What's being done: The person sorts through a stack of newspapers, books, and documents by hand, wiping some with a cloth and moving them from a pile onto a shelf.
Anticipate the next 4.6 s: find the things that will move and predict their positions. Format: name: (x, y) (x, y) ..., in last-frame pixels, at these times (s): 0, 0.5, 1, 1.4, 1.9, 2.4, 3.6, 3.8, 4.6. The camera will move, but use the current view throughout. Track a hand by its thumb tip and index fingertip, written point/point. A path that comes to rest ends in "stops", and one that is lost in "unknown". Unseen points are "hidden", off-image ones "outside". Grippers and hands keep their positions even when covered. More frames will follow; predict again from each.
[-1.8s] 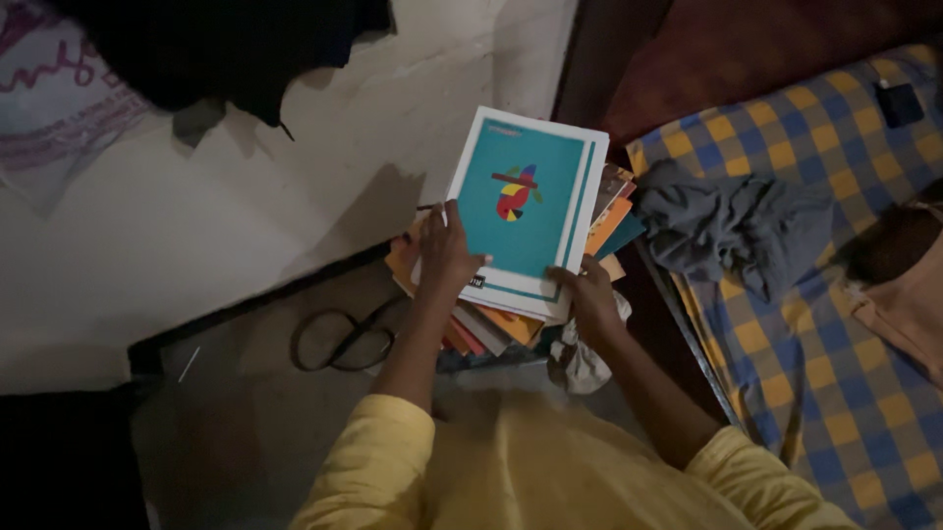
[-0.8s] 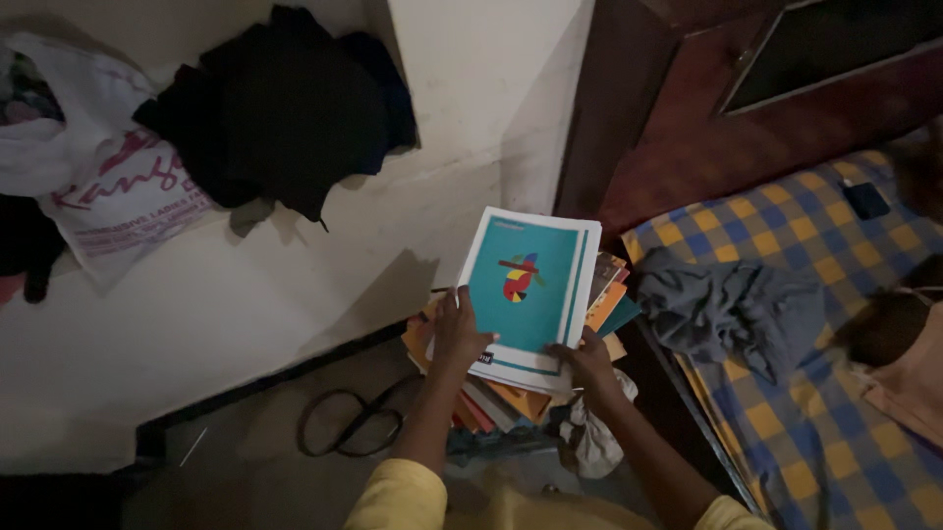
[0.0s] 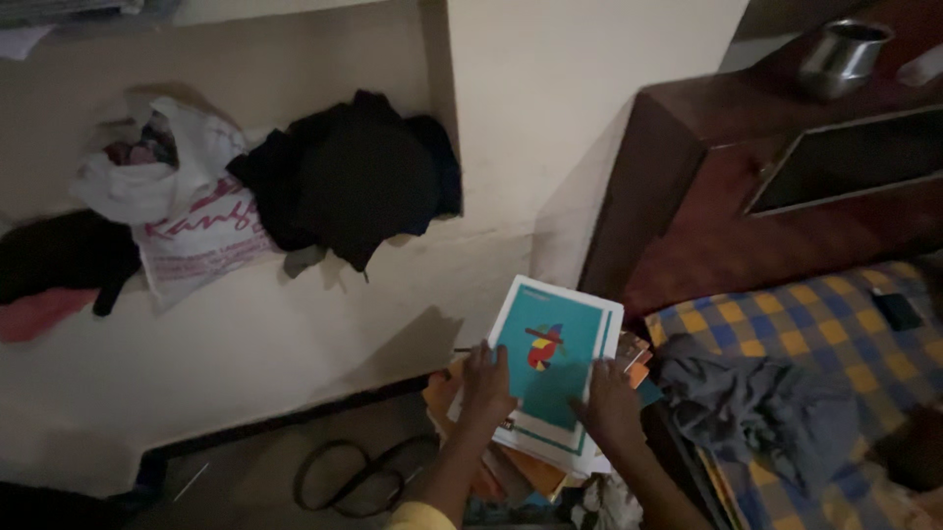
stack of teal parrot-cover notebooks: (548, 368) (567, 369) (567, 369) (567, 369) (567, 369) (540, 362) (505, 338) (481, 314) outside
left hand: (515, 401)/(498, 349) (501, 307)/(517, 300) (463, 301)/(501, 282) (482, 280)/(530, 252) (476, 292)/(519, 267) (547, 411)/(528, 371) (454, 328)/(446, 328) (434, 356)/(437, 334) outside
right hand: (572, 399)/(594, 365) (587, 293)/(559, 282) (627, 303)/(581, 290) (692, 289)/(631, 262) (639, 296)/(605, 279) (560, 401)/(588, 374) (565, 352)/(573, 300) (560, 316)/(560, 284) (592, 251)/(592, 238)

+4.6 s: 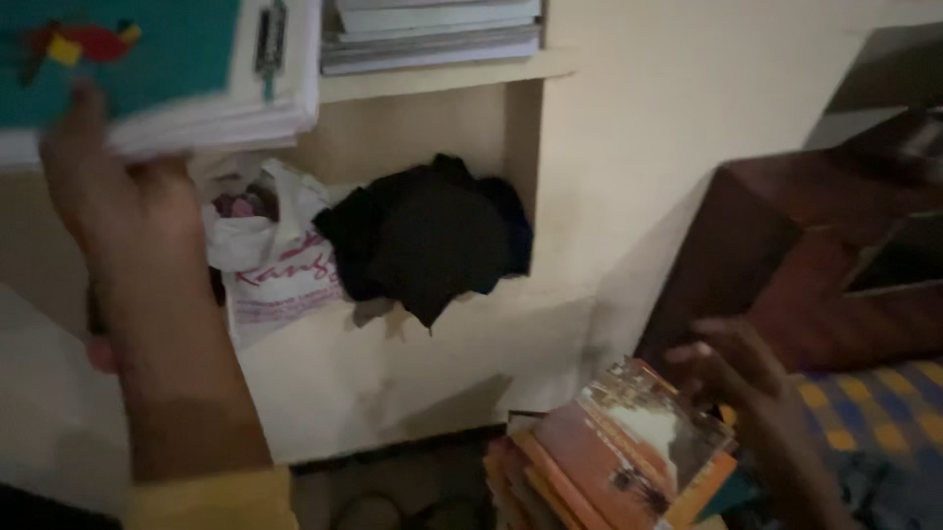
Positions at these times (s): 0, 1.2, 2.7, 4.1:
stack of teal parrot-cover notebooks: (140, 66) (177, 57) hidden hidden
left hand: (86, 94)/(81, 67) (218, 61)/(215, 64) (599, 468)/(589, 434) outside/(597, 470)
right hand: (707, 353)/(701, 335) (442, 216)/(449, 209) (593, 509)/(595, 472) (702, 450)/(693, 428)

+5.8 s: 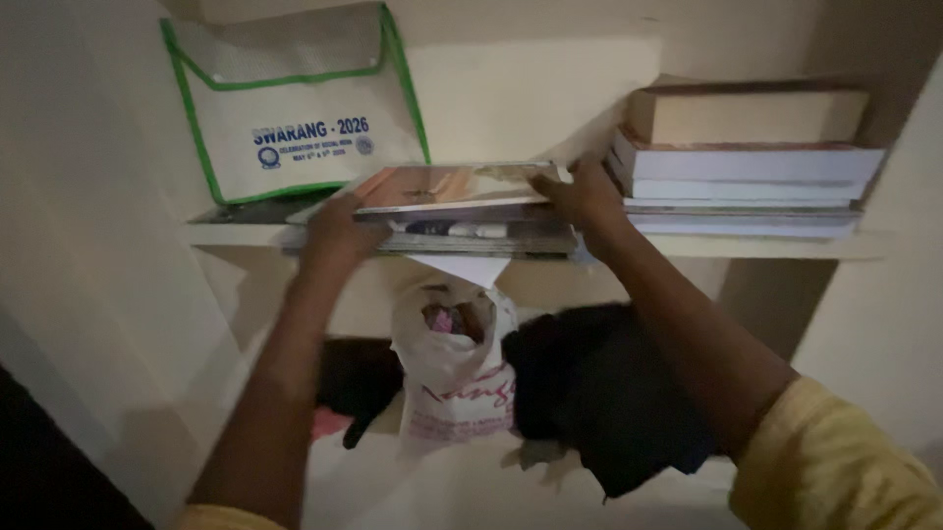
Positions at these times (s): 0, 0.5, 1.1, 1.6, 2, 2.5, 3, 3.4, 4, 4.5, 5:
yellow Indian History book: hidden hidden outside outside outside outside outside outside (424, 146) (446, 153) hidden
left hand: (387, 230)/(369, 213) (388, 198)/(389, 201) (545, 333)/(540, 312) outside outside outside outside outside (423, 167)/(433, 155) (386, 167)/(373, 171) (358, 178)/(350, 183)
right hand: (532, 173)/(564, 169) (524, 207)/(518, 197) (679, 355)/(682, 332) outside outside outside outside outside (530, 232)/(518, 184) (513, 165)/(496, 156) (607, 244)/(612, 214)

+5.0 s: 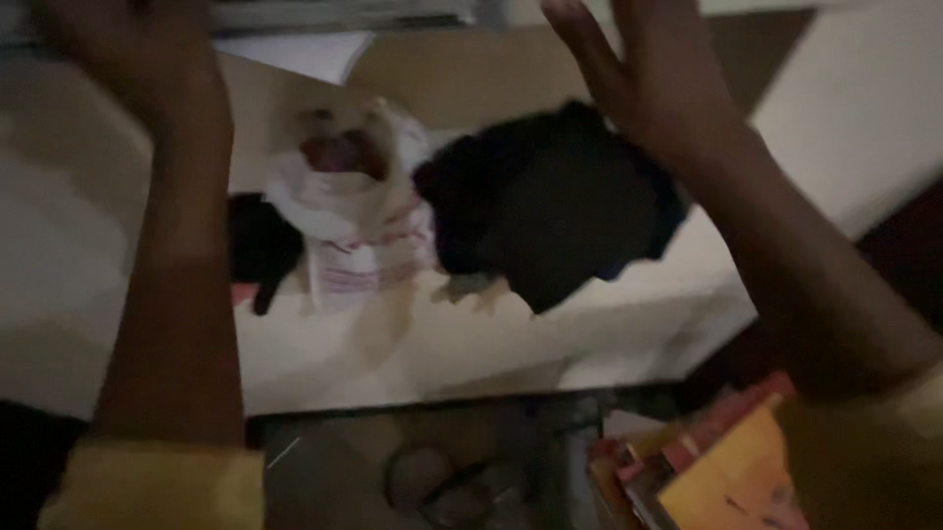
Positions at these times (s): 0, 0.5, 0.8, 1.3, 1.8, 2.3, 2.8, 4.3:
orange World History book: (744, 478) (744, 478) (735, 504) (715, 520) (594, 359) outside outside outside
left hand: outside (720, 492)/(699, 437) outside/(649, 459) outside/(660, 511) (498, 420)/(479, 396) outside (205, 16)/outside outside
right hand: (564, 31)/outside (748, 491)/(759, 448) (757, 519)/(786, 474) (777, 503)/(795, 471) (745, 368)/(741, 330) outside outside outside

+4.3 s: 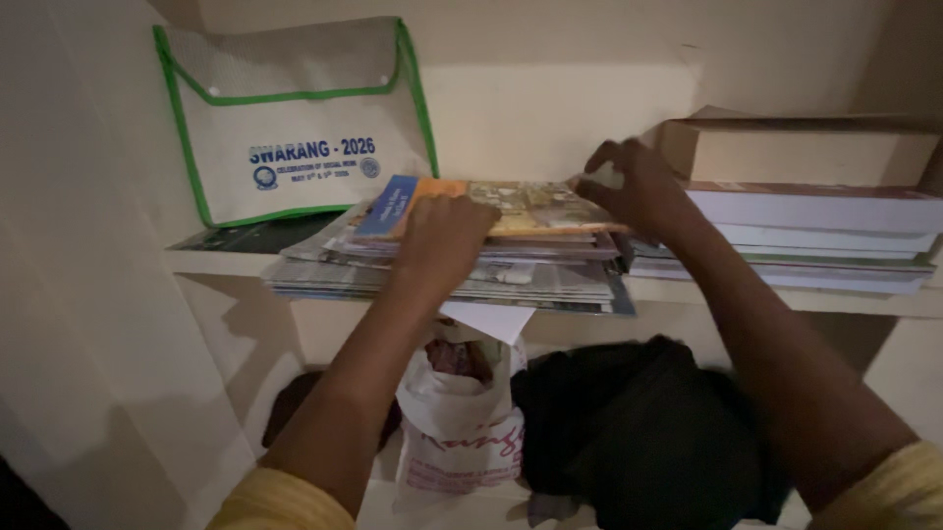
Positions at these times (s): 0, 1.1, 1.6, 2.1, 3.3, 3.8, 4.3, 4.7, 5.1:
orange World History book: (494, 208) (590, 124) (526, 212) (492, 205) hidden hidden hidden hidden hidden
left hand: (482, 225)/(493, 220) (491, 158)/(477, 143) (416, 188)/(392, 165) (467, 238)/(457, 226) outside outside outside outside outside
right hand: (577, 188)/(594, 174) (625, 180)/(638, 149) (481, 250)/(484, 220) (605, 245)/(585, 214) outside outside outside outside outside

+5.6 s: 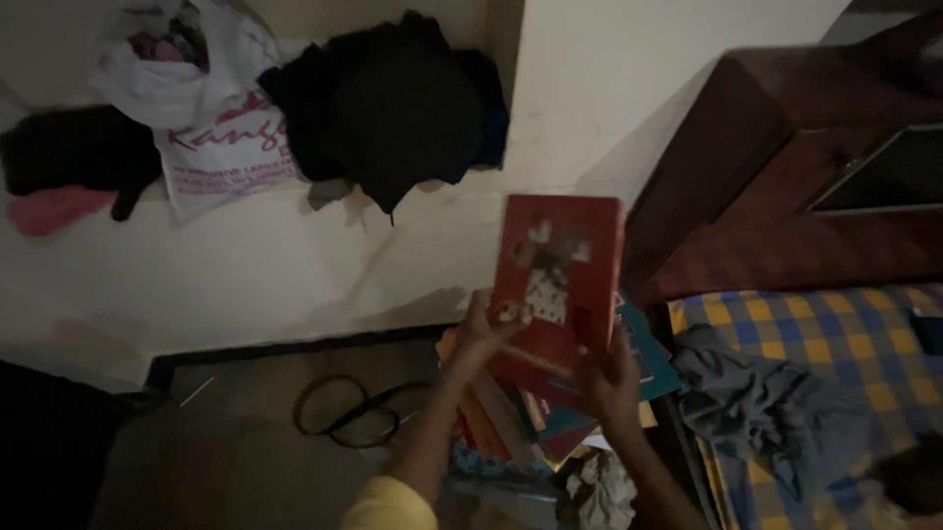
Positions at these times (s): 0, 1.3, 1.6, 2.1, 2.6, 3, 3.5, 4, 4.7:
red book with photos: (554, 291) outside outside outside outside outside hidden hidden hidden
dark teal book with photos: (634, 368) (634, 368) (634, 368) (634, 368) (634, 368) (634, 368) (634, 368) (634, 368) (589, 379)
left hand: (530, 318)/(503, 287) outside outside outside outside outside (289, 82)/(289, 91) (547, 461)/(536, 370) (544, 477)/(540, 392)
right hand: (584, 351)/(592, 317) (426, 98)/(434, 82) (393, 98)/(395, 83) outside outside outside (510, 291)/(521, 248) (541, 382)/(560, 343) (656, 385)/(668, 395)

